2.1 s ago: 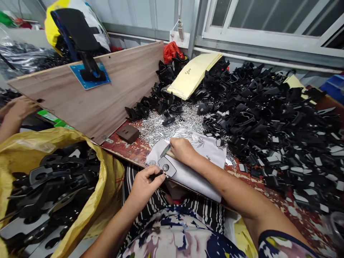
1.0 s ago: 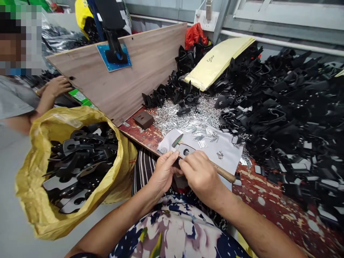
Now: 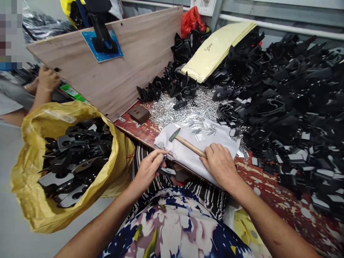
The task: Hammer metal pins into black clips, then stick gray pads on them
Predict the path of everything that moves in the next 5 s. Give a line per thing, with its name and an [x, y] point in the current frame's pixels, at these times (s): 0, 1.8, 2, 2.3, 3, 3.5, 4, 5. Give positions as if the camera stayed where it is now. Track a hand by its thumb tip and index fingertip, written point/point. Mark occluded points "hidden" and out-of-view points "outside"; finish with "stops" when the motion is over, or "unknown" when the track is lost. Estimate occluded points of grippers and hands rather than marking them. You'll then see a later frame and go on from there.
wooden-handled hammer: [200, 153] [195, 146] [200, 148] stops
black plastic clip: [180, 104] [180, 104] [180, 104] [180, 103] [200, 161] [206, 169] [198, 166] [186, 146]
small black clip lever with gray pad: hidden hidden hidden hidden hidden [249, 161] [245, 163] [186, 149]
right hand: [203, 155]/[206, 155] [202, 154]/[197, 146] [195, 128]/[195, 130] [187, 98]/[188, 94] [264, 159]/[262, 163] [252, 166]/[251, 156] [250, 167]/[248, 156] [200, 142]/[190, 140]

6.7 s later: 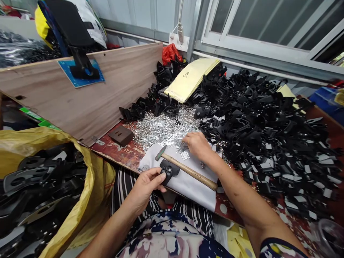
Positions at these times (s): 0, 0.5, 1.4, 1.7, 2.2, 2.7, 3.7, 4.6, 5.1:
black plastic clip: [168, 171] [166, 169] [173, 183] [171, 174] [165, 172] [162, 170] [154, 186] [154, 183] [183, 156]
left hand: [168, 174]/[168, 177] [166, 172]/[167, 175] [182, 192]/[171, 198] [173, 179]/[168, 186] [157, 165]/[161, 173] [161, 165]/[164, 169] [153, 174]/[156, 177] [149, 171]/[157, 172] [157, 152]/[159, 156]
right hand: [187, 142]/[183, 145] [181, 145]/[182, 149] [178, 190]/[180, 192] [192, 152]/[188, 155] [194, 147]/[187, 147] [170, 170]/[166, 172] [193, 175]/[196, 174] [196, 185]/[189, 172] [193, 159]/[193, 168]

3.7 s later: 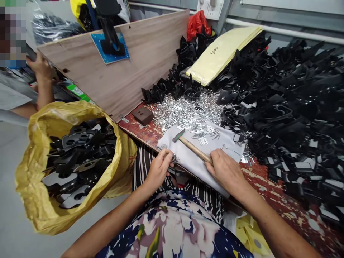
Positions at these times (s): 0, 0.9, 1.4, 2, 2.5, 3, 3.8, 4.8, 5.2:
wooden-handled hammer: [203, 156] [204, 159] [210, 151] stops
black plastic clip: [171, 163] [172, 160] [203, 140] hidden hidden hidden hidden hidden hidden
black plastic clip: hidden hidden hidden [191, 92] [198, 146] [204, 158] [213, 165] [208, 165] [202, 157]
small black clip lever with gray pad: hidden hidden hidden hidden hidden [278, 170] [210, 168] hidden hidden
left hand: [171, 153]/[173, 156] [167, 149]/[175, 152] [176, 132]/[178, 137] [181, 131]/[180, 126] [197, 146]/[192, 146] [203, 161]/[196, 166] [211, 167]/[210, 170] [213, 173]/[204, 179] [198, 157]/[190, 163]
right hand: [210, 161]/[214, 160] [213, 171]/[207, 157] [214, 144]/[213, 153] [194, 96]/[192, 95] [220, 157]/[211, 151] [282, 173]/[278, 165] [215, 173]/[207, 160] [221, 167]/[221, 166] [239, 153]/[233, 153]

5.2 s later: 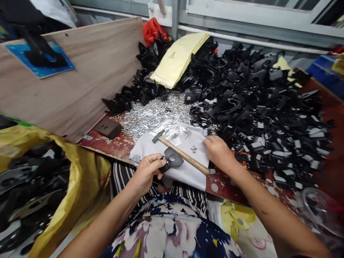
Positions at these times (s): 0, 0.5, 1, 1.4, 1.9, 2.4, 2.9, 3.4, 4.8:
wooden-handled hammer: [182, 154] [182, 154] [182, 154] [179, 152] [178, 167] [175, 163] [179, 154] stops
black plastic clip: [171, 160] [164, 158] [162, 161] [145, 176] [147, 172] [144, 170] [179, 132] hidden hidden
black plastic clip: hidden hidden hidden hidden hidden hidden hidden [160, 90] [166, 163]
left hand: [166, 161]/[160, 168] [161, 154]/[163, 161] [161, 159]/[160, 165] [143, 164]/[146, 163] [142, 161]/[150, 167] [137, 159]/[144, 160] [147, 150]/[152, 149] [149, 149]/[153, 153] [163, 166]/[162, 162]
right hand: [207, 147]/[203, 147] [166, 160]/[165, 164] [164, 166]/[158, 171] [179, 154]/[182, 155] [187, 174]/[176, 160] [180, 167]/[173, 155] [188, 136]/[189, 141] [160, 95]/[162, 89] [227, 158]/[224, 154]

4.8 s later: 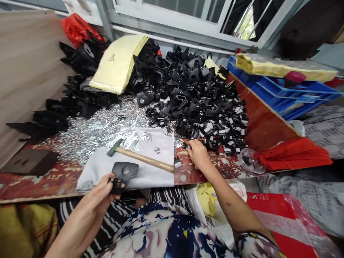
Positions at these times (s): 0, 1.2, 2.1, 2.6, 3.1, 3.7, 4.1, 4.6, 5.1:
black plastic clip: [123, 176] [132, 176] [127, 178] [126, 172] [122, 177] [111, 176] [105, 174] [97, 176] [101, 198]
small black clip lever with gray pad: [187, 145] [130, 182] [125, 182] hidden hidden hidden hidden hidden hidden
left hand: [117, 180]/[120, 176] [131, 184]/[137, 184] [125, 181]/[129, 183] [126, 172]/[123, 184] [119, 183]/[116, 194] [97, 175]/[106, 182] [99, 173]/[107, 177] [97, 177]/[100, 184] [94, 185]/[102, 183]
right hand: [189, 148]/[186, 145] [139, 182]/[126, 179] [159, 133]/[163, 133] [130, 173]/[129, 175] [148, 139]/[144, 142] [137, 144]/[131, 147] [108, 174]/[97, 179] [96, 189]/[90, 196] [150, 158]/[152, 156]

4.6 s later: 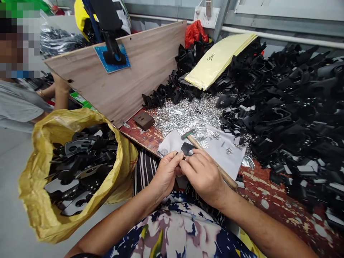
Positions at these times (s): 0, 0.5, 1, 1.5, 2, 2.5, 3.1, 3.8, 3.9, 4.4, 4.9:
wooden-handled hammer: [211, 161] [211, 158] [204, 168] [209, 154] [219, 152] stops
black plastic clip: [185, 153] [172, 169] [174, 166] [174, 166] [309, 114] hidden hidden hidden hidden hidden hidden
black plastic clip: hidden hidden hidden hidden hidden hidden [189, 138] [193, 162] [194, 163] [203, 177] [217, 173]
small black clip lever with gray pad: hidden hidden hidden hidden hidden hidden hidden hidden hidden [250, 178] [215, 175]
left hand: [186, 155]/[181, 160] [173, 156]/[174, 157] [170, 155]/[177, 161] [167, 152]/[173, 150] [175, 138]/[172, 135] [184, 133]/[183, 128] [181, 131]/[183, 127] [190, 153]/[191, 158] [191, 153]/[191, 159] [203, 178]/[197, 177] [220, 179]/[218, 180]
right hand: [184, 163]/[176, 165] [212, 159]/[215, 159] [215, 179]/[207, 163] [212, 162]/[207, 153] [299, 131]/[293, 130] [202, 102]/[198, 99] [201, 136]/[194, 135] [324, 228]/[309, 216] [289, 211]/[278, 204] [256, 185]/[248, 173] [222, 174]/[216, 169]

